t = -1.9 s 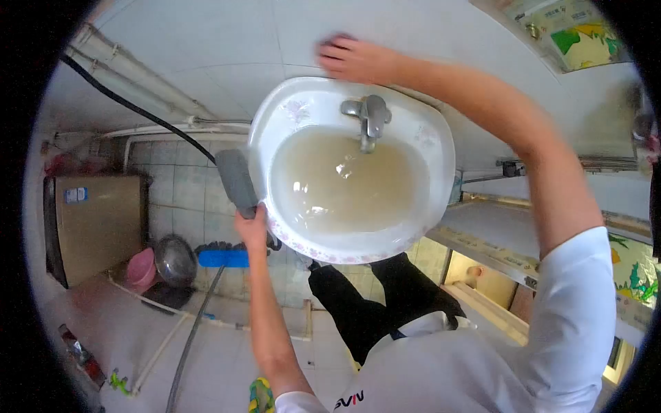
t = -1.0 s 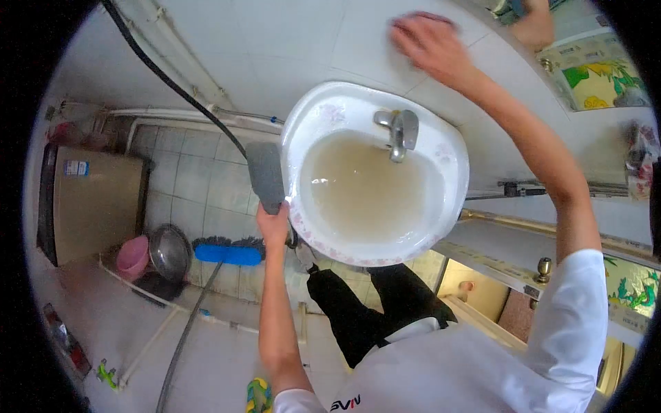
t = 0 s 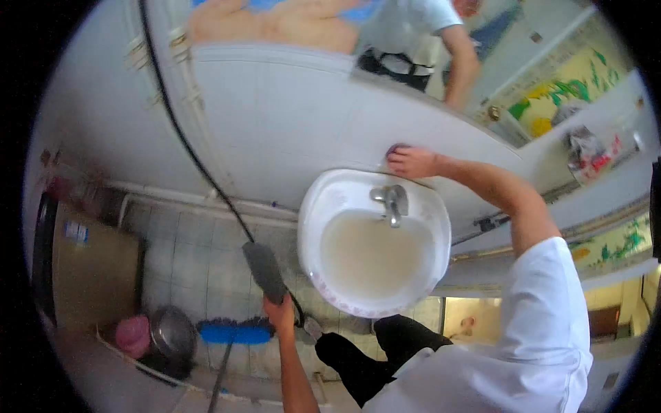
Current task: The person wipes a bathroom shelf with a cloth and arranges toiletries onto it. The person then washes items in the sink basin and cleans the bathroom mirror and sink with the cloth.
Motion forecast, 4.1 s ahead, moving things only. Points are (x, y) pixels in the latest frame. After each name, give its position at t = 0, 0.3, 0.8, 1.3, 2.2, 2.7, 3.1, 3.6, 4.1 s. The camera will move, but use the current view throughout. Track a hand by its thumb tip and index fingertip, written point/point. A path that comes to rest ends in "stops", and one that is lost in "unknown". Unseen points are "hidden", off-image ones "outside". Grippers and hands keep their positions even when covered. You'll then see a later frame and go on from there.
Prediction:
purple cloth: (398, 152) (279, 120) (366, 252) (366, 242) (294, 171) (246, 178) (312, 154) (356, 256) (426, 168)
gray handheld shower head: (264, 271) (258, 277) (252, 282) (251, 292) (236, 333) (232, 354) (227, 359) (225, 373) (257, 391)
left hand: (286, 292)/(274, 284) (281, 302)/(271, 296) (275, 308)/(270, 305) (275, 313)/(270, 313) (260, 341)/(256, 341) (260, 357)/(256, 361) (255, 365)/(253, 366) (251, 369)/(245, 372) (304, 385)/(297, 391)
right hand: (398, 170)/(391, 163) (283, 147)/(276, 141) (365, 254)/(365, 244) (368, 232)/(363, 227) (312, 176)/(310, 173) (258, 176)/(249, 177) (317, 169)/(318, 164) (362, 248)/(362, 247) (434, 163)/(424, 153)

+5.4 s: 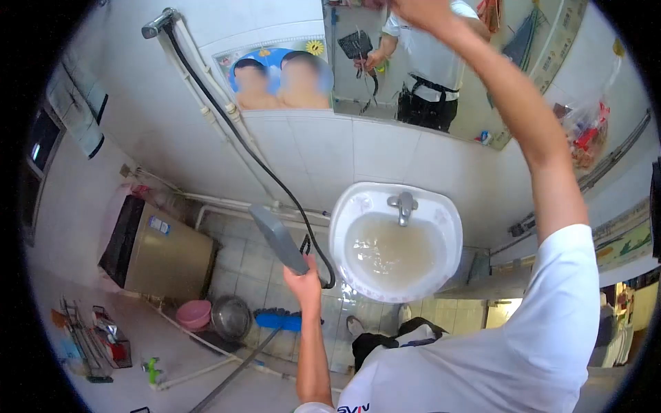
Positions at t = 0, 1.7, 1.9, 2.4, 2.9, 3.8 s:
purple cloth: hidden hidden (495, 20) (443, 163) (405, 257) (471, 103)
gray handheld shower head: (278, 239) (287, 253) (292, 254) (288, 293) (281, 306) (286, 298)
left hand: (310, 256)/(304, 258) (310, 271)/(305, 271) (311, 276)/(305, 275) (314, 307)/(311, 308) (308, 324)/(300, 323) (315, 310)/(308, 311)

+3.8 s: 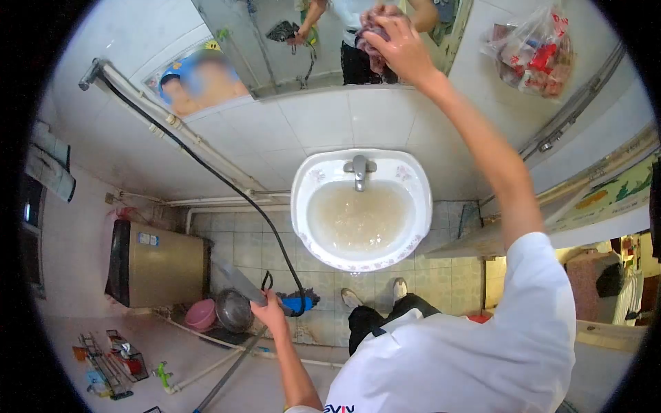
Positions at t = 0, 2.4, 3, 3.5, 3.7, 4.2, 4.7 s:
purple cloth: (376, 43) hidden (338, 215) (363, 234) (368, 225) (392, 190) (371, 219)
gray handheld shower head: (241, 282) (230, 298) (245, 255) (272, 237) (277, 226) (277, 222) (306, 214)
left hand: (270, 290)/(264, 292) (252, 305)/(248, 306) (255, 271)/(250, 269) (282, 260)/(276, 256) (285, 252)/(281, 248) (286, 248)/(283, 243) (314, 240)/(305, 236)
right hand: (376, 50)/(371, 39) (203, 24)/(188, 13) (342, 212)/(339, 204) (367, 233)/(364, 222) (367, 217)/(362, 218) (387, 172)/(388, 182) (368, 206)/(365, 211)

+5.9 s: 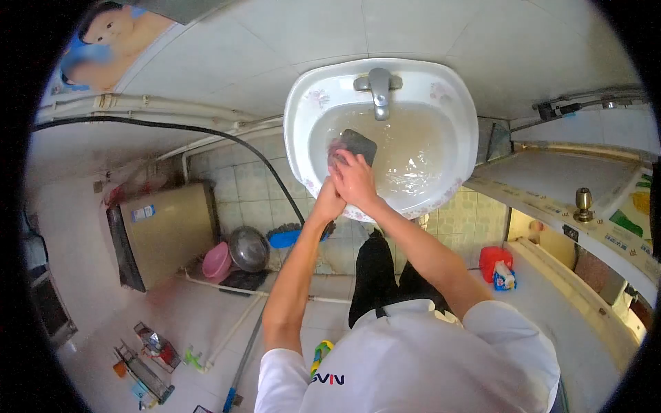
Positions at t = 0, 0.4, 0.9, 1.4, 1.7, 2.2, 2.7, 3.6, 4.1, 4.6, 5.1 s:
purple cloth: (338, 155) (370, 136) (386, 130) (375, 172) (328, 135) (389, 149) (342, 148) (392, 159) (427, 143) (431, 85) (436, 86)
gray handheld shower head: (354, 152) (350, 165) (334, 155) (303, 139) (319, 140) (298, 141) (315, 138) (286, 153) (270, 135) (294, 117) (323, 100)
left hand: (351, 189)/(344, 174) (353, 201)/(345, 192) (337, 194)/(332, 184) (288, 163)/(312, 173) (309, 170)/(328, 187) (310, 166)/(317, 169) (321, 167)/(336, 159) (295, 192)/(287, 192) (273, 175)/(260, 169) (290, 155)/(277, 146) (301, 127)/(293, 113)
right hand: (338, 161)/(339, 156) (364, 138)/(367, 138) (390, 134)/(392, 128) (372, 152)/(369, 156) (327, 128)/(334, 127) (399, 152)/(404, 145) (336, 145)/(342, 144) (395, 150)/(400, 142) (432, 125)/(440, 119) (428, 83)/(429, 70) (440, 100)/(451, 81)

